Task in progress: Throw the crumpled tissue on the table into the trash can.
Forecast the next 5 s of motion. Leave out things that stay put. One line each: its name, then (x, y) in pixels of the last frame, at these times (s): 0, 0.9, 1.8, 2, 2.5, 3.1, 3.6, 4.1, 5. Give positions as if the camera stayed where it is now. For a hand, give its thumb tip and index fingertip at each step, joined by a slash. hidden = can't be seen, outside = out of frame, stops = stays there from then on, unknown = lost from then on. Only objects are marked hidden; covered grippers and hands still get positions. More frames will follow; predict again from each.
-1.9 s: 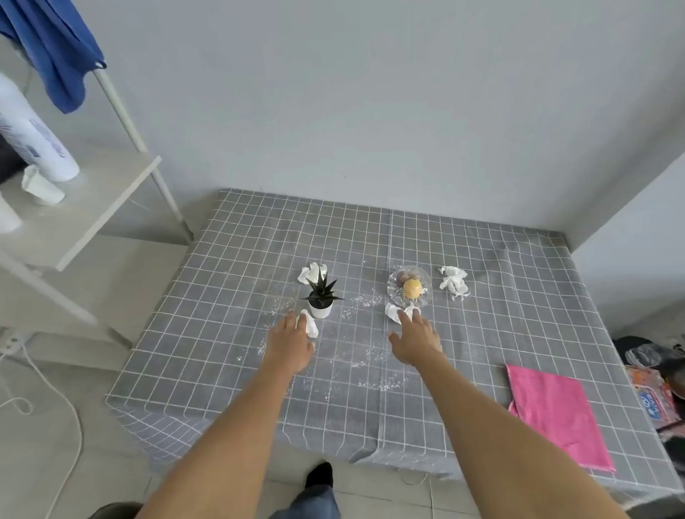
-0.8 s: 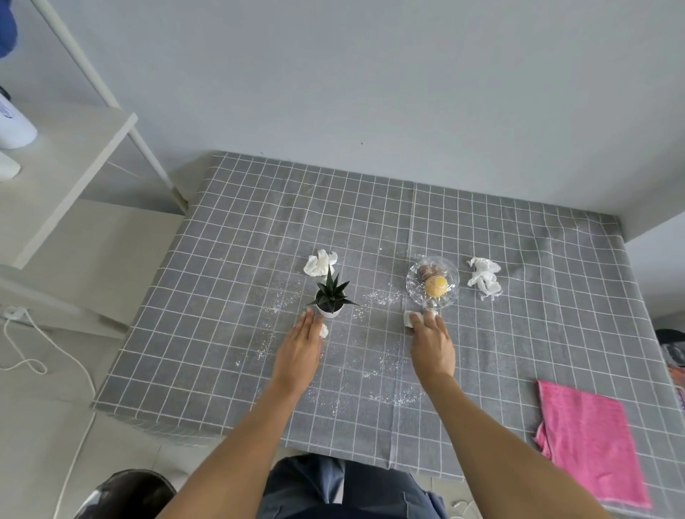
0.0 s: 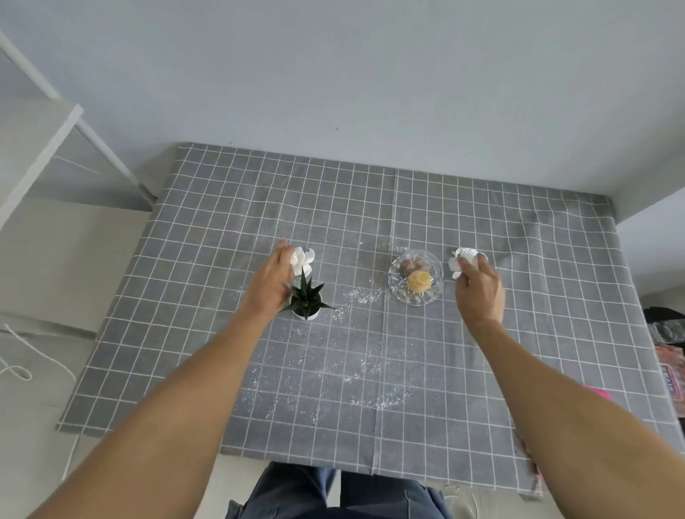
crumpled white tissue: (302, 260) (294, 264) (170, 278) (114, 340) outside outside outside outside hidden
crumpled white tissue: (463, 260) (467, 254) (278, 228) (213, 271) (70, 488) outside outside outside hidden
left hand: (288, 275)/(294, 249) (286, 276)/(291, 248) (162, 297)/(157, 262) (102, 361)/(95, 324) outside outside outside outside outside
right hand: (469, 278)/(460, 262) (470, 267)/(463, 256) (287, 246)/(272, 230) (229, 292)/(211, 274) (96, 504)/(62, 495) outside outside outside outside

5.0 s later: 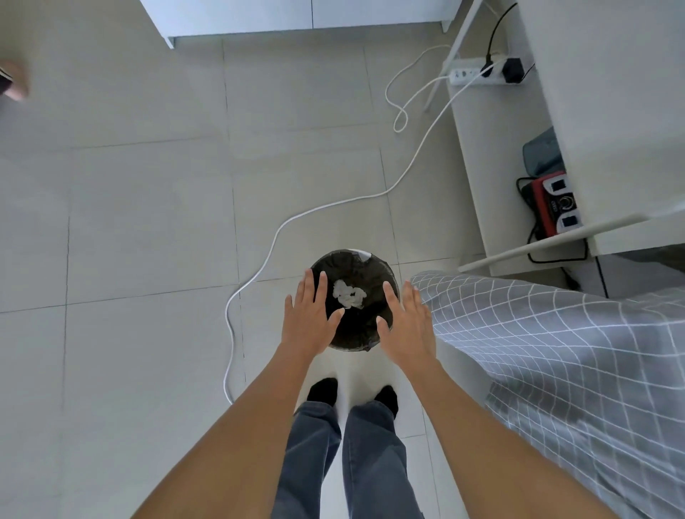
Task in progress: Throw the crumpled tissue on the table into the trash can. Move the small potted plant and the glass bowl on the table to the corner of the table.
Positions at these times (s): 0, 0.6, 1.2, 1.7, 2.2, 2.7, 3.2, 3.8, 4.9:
left hand: (340, 305)/(320, 270) (417, 265)/(409, 211) outside outside outside outside outside outside outside
right hand: (381, 314)/(390, 278) (501, 295)/(539, 244) outside outside outside outside outside outside outside

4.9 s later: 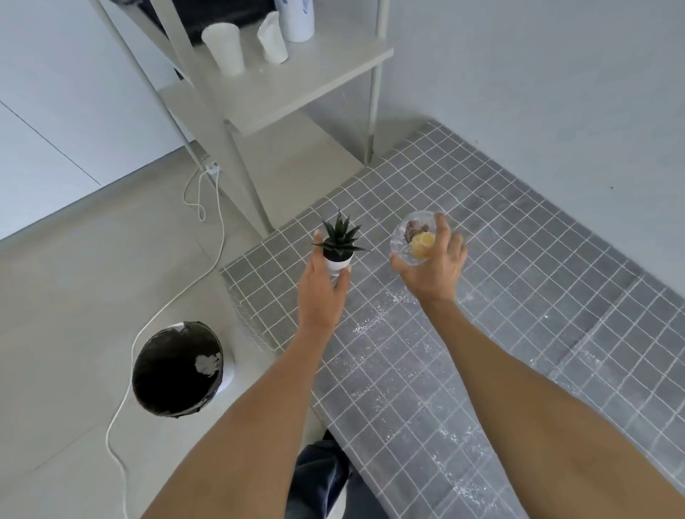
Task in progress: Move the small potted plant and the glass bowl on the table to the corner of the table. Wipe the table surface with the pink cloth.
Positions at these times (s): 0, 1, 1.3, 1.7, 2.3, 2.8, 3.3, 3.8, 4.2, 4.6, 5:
small potted plant: (338, 248) (353, 214) stops
glass bowl with yellow item: (420, 238) (395, 196) stops
pink cloth: outside outside outside outside outside outside outside outside outside outside (442, 390)
left hand: (348, 264)/(320, 233) (361, 229)/(335, 203) (355, 241)/(322, 207) (376, 280)/(362, 254) (527, 390)/(520, 345) outside outside outside outside outside/(637, 518) (421, 374)/(432, 338)
right hand: (391, 254)/(437, 216) (376, 215)/(410, 172) (385, 222)/(421, 175) (433, 283)/(460, 261) (585, 447)/(622, 424) outside outside outside outside outside (496, 436)/(509, 390)

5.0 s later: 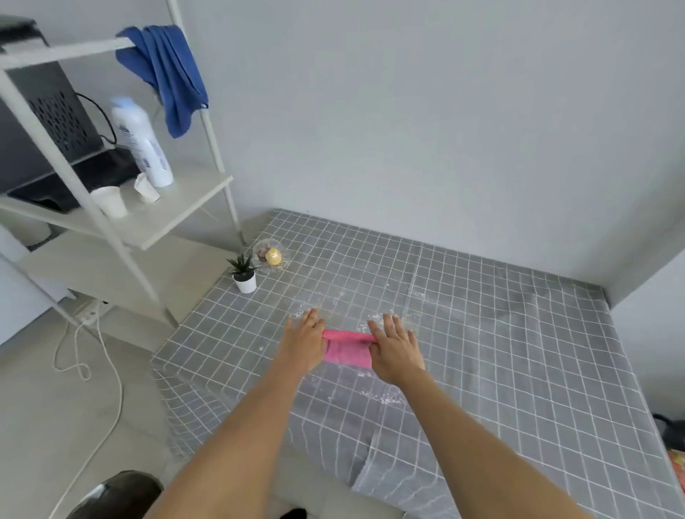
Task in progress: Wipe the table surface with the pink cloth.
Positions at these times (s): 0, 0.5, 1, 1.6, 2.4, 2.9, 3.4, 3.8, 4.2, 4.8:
pink cloth: (348, 348) (328, 296) (312, 336) (312, 339) (321, 346) (312, 355) (296, 363) (268, 367) (255, 369) (295, 374)
left hand: (323, 332)/(323, 313) (303, 286)/(306, 266) (283, 351)/(290, 325) (240, 321)/(241, 301) (238, 321)/(240, 302) (238, 322)/(240, 302) (218, 332)/(227, 311) stops
right hand: (374, 338)/(372, 315) (347, 292)/(351, 272) (322, 366)/(331, 341) (286, 323)/(311, 307) (299, 330)/(316, 311) (290, 333)/(318, 322) (280, 342)/(302, 328) (251, 347)/(268, 329) (233, 349)/(254, 330) (280, 346)/(302, 333)

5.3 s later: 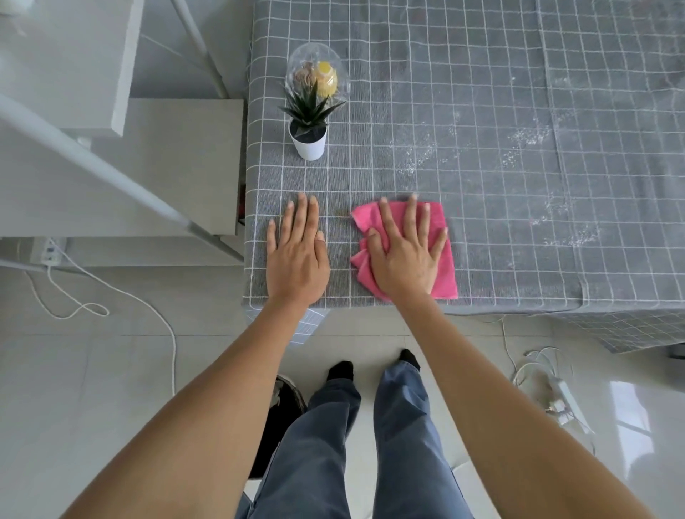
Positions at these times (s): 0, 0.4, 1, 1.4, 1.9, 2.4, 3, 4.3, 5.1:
pink cloth: (405, 250) (403, 250) (478, 244) (445, 207) (422, 185) (407, 172) (416, 160) (435, 184) (455, 193)
left hand: (313, 233)/(306, 199) (314, 234)/(306, 198) (347, 208)/(338, 176) (352, 178)/(345, 146) (350, 176)/(342, 143) stops
right hand: (375, 229)/(386, 197) (373, 228)/(385, 196) (463, 209)/(486, 191) (420, 183)/(425, 155) (394, 161)/(400, 132) (379, 144)/(394, 118) (395, 132)/(408, 106) (414, 152)/(435, 129) (436, 164)/(449, 139)

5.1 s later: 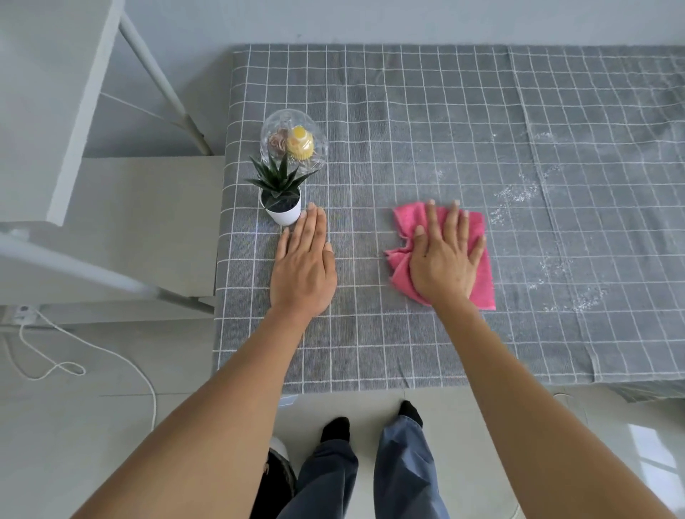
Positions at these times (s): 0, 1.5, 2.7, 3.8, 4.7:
pink cloth: (443, 256) (413, 282) (576, 294) (476, 351) (486, 330)
left hand: (324, 244)/(317, 209) (324, 244)/(317, 210) (413, 274)/(401, 238) (402, 315)/(390, 277) (403, 316)/(392, 277)
right hand: (420, 226)/(433, 199) (385, 259)/(390, 228) (562, 262)/(573, 237) (446, 329)/(453, 290) (458, 308)/(462, 271)

